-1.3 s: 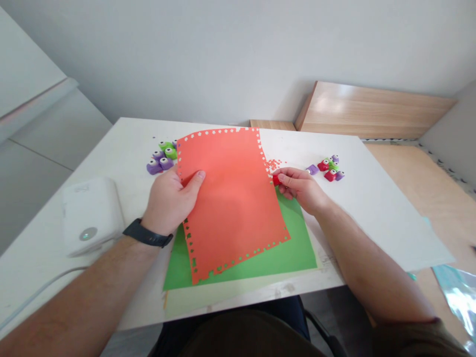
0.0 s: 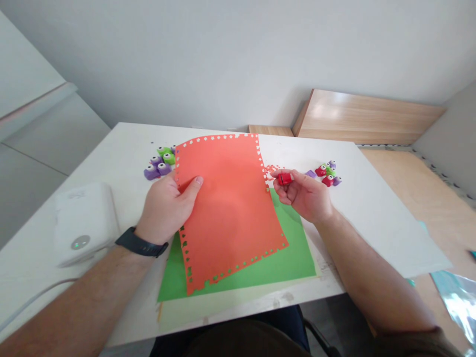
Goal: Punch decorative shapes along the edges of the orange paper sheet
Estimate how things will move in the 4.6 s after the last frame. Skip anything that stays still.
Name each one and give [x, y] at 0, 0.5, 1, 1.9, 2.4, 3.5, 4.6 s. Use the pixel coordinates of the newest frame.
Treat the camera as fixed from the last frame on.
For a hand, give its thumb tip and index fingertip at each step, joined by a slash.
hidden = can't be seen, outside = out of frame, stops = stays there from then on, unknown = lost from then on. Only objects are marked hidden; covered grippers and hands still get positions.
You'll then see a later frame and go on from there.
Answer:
orange paper sheet: [227, 208] [227, 209] [234, 217] [232, 222] stops
red craft punch: [285, 178] [286, 179] [284, 181] [262, 202] [260, 203] [272, 201] [288, 186]
left hand: [203, 178]/[201, 169] [202, 178]/[200, 169] [207, 185]/[198, 185] [250, 211]/[257, 204] [252, 212]/[256, 212] [250, 209]/[253, 209] [219, 200]/[213, 189]
right hand: [292, 170]/[277, 177] [294, 169]/[276, 177] [288, 169]/[274, 177] [263, 184]/[257, 206] [260, 186]/[251, 207] [256, 205]/[261, 208] [284, 189]/[276, 186]

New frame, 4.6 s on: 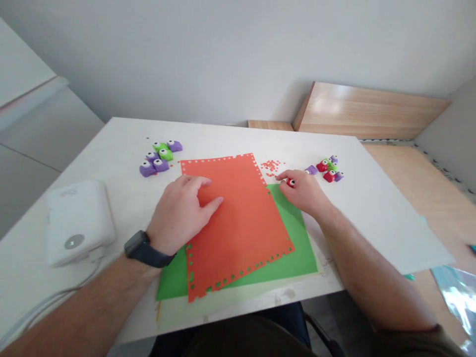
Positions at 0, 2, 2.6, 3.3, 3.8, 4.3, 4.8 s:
orange paper sheet: [231, 220] hidden [222, 206] [221, 208] [218, 203] [220, 205] [220, 212]
right hand: [285, 185]/[277, 182] [273, 192]/[267, 189] [273, 191]/[271, 192] [274, 194]/[274, 195] [275, 188]/[271, 185] [274, 189]/[271, 189] [279, 177]/[277, 178]

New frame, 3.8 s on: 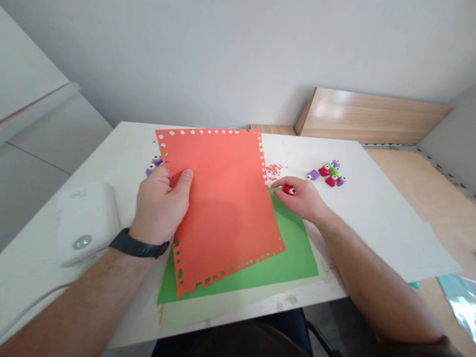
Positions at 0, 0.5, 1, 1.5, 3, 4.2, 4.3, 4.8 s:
orange paper sheet: [221, 206] [223, 208] [223, 215] [223, 212] [230, 196] stops
red craft punch: [289, 189] [287, 191] [289, 184] [288, 185] [284, 183] [276, 187] [275, 188] [275, 191]
left hand: [192, 172]/[192, 165] [195, 172]/[196, 165] [196, 174]/[195, 169] [195, 171]/[195, 166] [212, 177]/[213, 167] stops
right hand: [276, 191]/[273, 188] [276, 192]/[272, 193] [280, 180]/[278, 182] [273, 182]/[271, 188] [282, 177]/[277, 172] [275, 187]/[271, 182] [274, 189]/[270, 183] [271, 195]/[270, 187]

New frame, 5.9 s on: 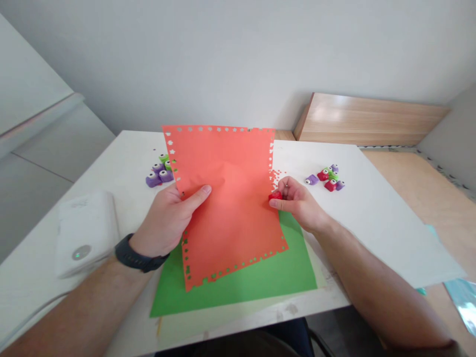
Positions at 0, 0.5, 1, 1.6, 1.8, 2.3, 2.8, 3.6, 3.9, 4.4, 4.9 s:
red craft punch: [275, 198] [276, 195] [275, 194] [270, 194] [272, 192] [275, 193] [276, 192] [284, 186] stops
right hand: [269, 203]/[282, 192] [269, 201]/[289, 193] [266, 199]/[288, 192] [261, 199]/[283, 194] [264, 197]/[286, 192] [269, 199]/[286, 193] [273, 193]/[288, 192] [283, 185]/[294, 185] [286, 186]/[295, 184] [282, 189]/[277, 184] [281, 189]/[276, 181]

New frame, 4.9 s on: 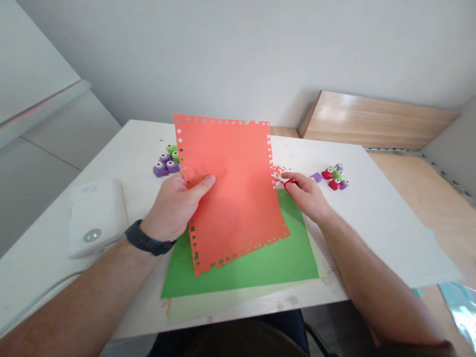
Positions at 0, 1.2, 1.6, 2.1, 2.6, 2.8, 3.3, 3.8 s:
red craft punch: [290, 183] [334, 168] [327, 185] hidden hidden hidden hidden hidden
right hand: [286, 185]/[280, 177] [322, 171]/[327, 165] [317, 186]/[321, 186] [311, 180]/[315, 176] [314, 176]/[314, 172] [319, 177]/[319, 172] stops

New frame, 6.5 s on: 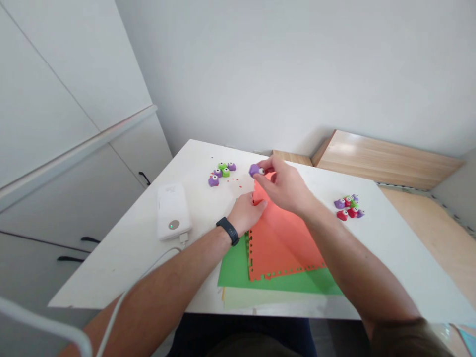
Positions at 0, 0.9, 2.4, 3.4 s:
purple craft punch: [255, 171] [319, 199] [314, 205] [313, 206]
right hand: [256, 175]/[259, 171] [317, 200]/[314, 196] [314, 204]/[308, 203] [312, 205]/[307, 204]

